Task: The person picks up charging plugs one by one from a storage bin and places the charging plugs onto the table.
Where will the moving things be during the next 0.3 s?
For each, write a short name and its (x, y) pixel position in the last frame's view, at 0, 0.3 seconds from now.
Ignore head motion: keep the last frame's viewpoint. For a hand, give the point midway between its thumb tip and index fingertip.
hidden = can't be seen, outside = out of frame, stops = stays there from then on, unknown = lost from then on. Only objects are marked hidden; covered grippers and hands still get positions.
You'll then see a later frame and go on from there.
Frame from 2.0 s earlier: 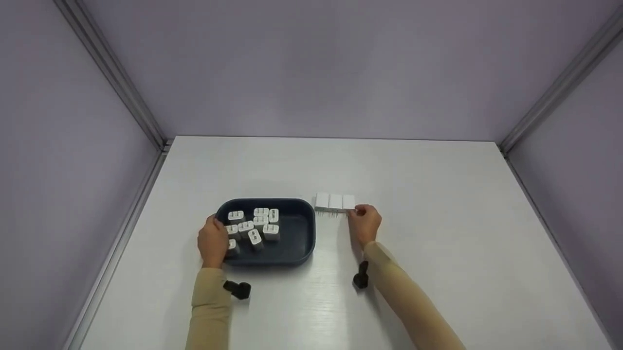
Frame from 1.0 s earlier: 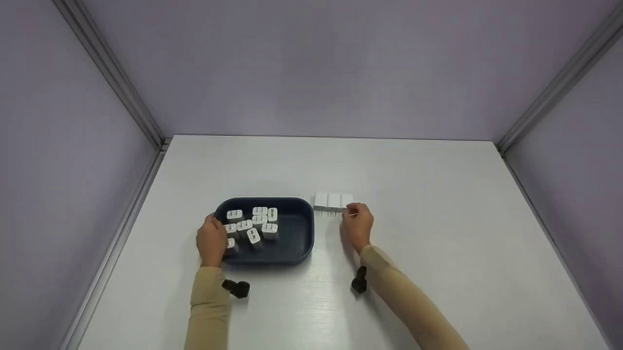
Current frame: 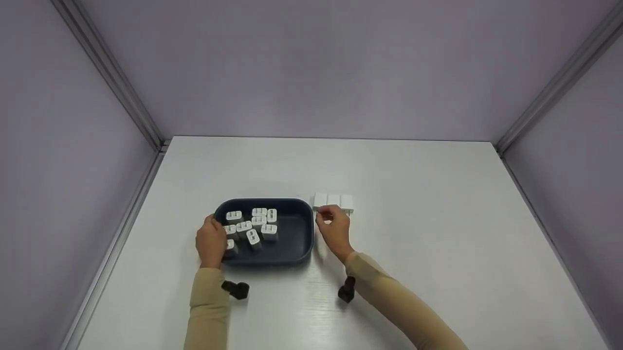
right hand: (318, 211) (305, 214)

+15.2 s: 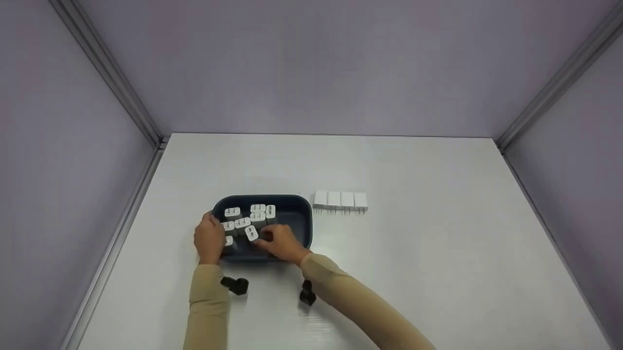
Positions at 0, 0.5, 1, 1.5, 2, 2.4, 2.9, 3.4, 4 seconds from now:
white charging plug: (252, 234) (252, 234) (253, 234) (252, 234) (258, 234) (264, 236) (270, 240) (271, 239) (281, 235)
right hand: (258, 235) (255, 234) (254, 232) (252, 235) (259, 237) (266, 240) (271, 242) (271, 239) (280, 233)

